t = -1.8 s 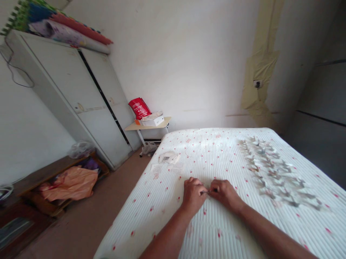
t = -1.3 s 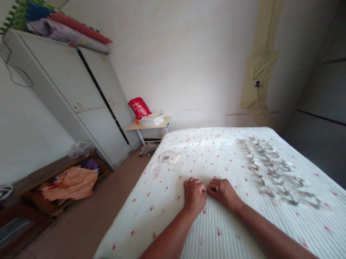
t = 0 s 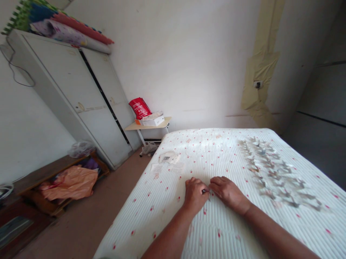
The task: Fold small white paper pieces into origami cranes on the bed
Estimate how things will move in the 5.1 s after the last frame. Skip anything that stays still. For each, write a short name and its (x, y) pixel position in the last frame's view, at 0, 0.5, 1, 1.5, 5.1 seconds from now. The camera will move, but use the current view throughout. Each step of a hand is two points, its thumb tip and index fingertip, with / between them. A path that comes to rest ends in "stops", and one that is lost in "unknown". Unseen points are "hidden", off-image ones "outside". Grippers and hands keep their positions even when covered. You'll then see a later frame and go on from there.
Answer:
left hand: (207, 193)/(208, 193) (207, 193)/(209, 194) (206, 192)/(209, 193) (205, 191)/(208, 193) (200, 199)/(204, 198)

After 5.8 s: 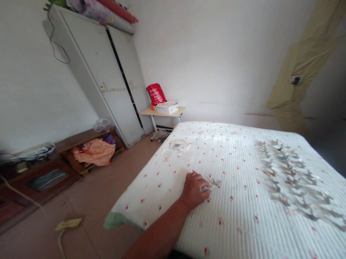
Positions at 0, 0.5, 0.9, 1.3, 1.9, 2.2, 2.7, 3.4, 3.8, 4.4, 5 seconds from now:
small white paper crane: (214, 183) (213, 183) (213, 184) (213, 184) (214, 183) (215, 183) (215, 183) (217, 185) (224, 189) (254, 190) (263, 195)
left hand: (208, 190)/(210, 188) (210, 193)/(209, 188) (211, 191)/(209, 188) (211, 189)/(210, 188) (210, 187)/(209, 186) (209, 185)/(209, 186) (209, 185)/(209, 186) (211, 186)/(211, 187) (218, 189)/(217, 191) (239, 188)/(239, 189) (247, 192)/(247, 194)

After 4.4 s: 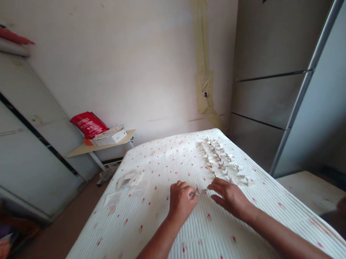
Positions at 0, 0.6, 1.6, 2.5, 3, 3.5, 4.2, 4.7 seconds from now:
small white paper crane: (201, 192) (206, 193) (215, 181) (226, 140) (223, 141) (225, 141) (215, 138) hidden
left hand: (194, 195)/(194, 196) (200, 195)/(200, 197) (201, 195)/(201, 189) (178, 205)/(178, 202) (179, 206)/(178, 203) (178, 206)/(178, 202) (171, 205)/(176, 204) (123, 199)/(127, 194)
right hand: (214, 195)/(208, 193) (213, 192)/(209, 188) (221, 181)/(218, 180) (227, 142)/(226, 141) (225, 143)/(223, 141) (225, 143)/(224, 140) (221, 164)/(217, 162) unknown

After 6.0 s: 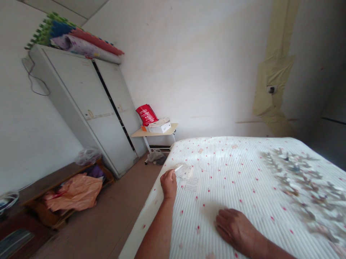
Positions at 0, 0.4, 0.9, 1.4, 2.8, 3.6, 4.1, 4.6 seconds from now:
white printed paper square: (180, 170) (178, 170) (177, 170) (192, 182) (217, 198) (222, 196) stops
left hand: (173, 172)/(176, 171) (172, 173)/(173, 174) (171, 172)/(172, 178) (184, 175)/(182, 184) (214, 197)/(215, 198) (212, 198)/(210, 203) (216, 204)/(215, 207) (214, 197)/(209, 207)
right hand: (216, 224)/(223, 233) (216, 223)/(224, 233) (216, 224)/(224, 233) (222, 209)/(217, 205) (223, 198)/(225, 207) (226, 194)/(227, 204) (227, 193)/(226, 204) (226, 193)/(228, 208)

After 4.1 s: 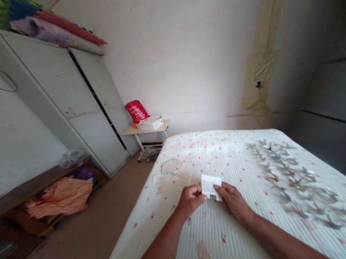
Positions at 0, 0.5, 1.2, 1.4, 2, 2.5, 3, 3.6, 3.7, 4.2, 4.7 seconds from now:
white printed paper square: (211, 188) (211, 187) (211, 191) (211, 191) (211, 191) (213, 199) (215, 201) (209, 189) (209, 188) (210, 190) (208, 192)
left hand: (206, 196)/(205, 198) (204, 190)/(199, 199) (203, 190)/(200, 199) (204, 191)/(202, 197) (202, 192)/(202, 188) (201, 193)/(205, 189) (204, 198)/(210, 195) (197, 193)/(202, 188) (197, 193)/(202, 187) (206, 202)/(209, 201) (204, 201)/(205, 200)
right hand: (216, 185)/(215, 195) (215, 185)/(217, 198) (214, 190)/(216, 197) (214, 191)/(221, 200) (217, 193)/(215, 197) (221, 195)/(214, 194) (220, 194)/(215, 193) (219, 194)/(213, 189) (219, 196)/(212, 193) (216, 200)/(215, 204) (215, 188)/(218, 194)

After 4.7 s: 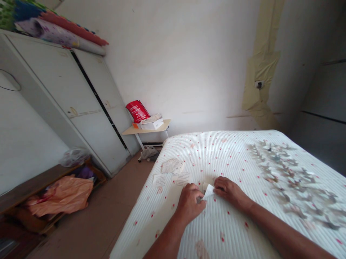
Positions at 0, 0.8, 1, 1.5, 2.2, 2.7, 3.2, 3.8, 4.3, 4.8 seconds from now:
white printed paper square: (208, 191) (205, 186) (206, 186) (205, 185) (206, 184) (209, 186) (217, 194) stops
left hand: (204, 201)/(205, 200) (200, 195)/(200, 199) (200, 195)/(201, 198) (201, 197)/(206, 193) (201, 197)/(206, 195) (204, 197)/(206, 195) (209, 201)/(216, 202) (212, 198)/(212, 198) (207, 198)/(211, 197) (202, 198)/(208, 196)
right hand: (214, 188)/(217, 194) (211, 184)/(213, 187) (211, 184)/(213, 187) (212, 185)/(214, 186) (214, 191)/(214, 185) (222, 189)/(215, 188) (229, 202)/(225, 204) (226, 201)/(224, 200) (231, 202)/(225, 200) (232, 203)/(226, 200)

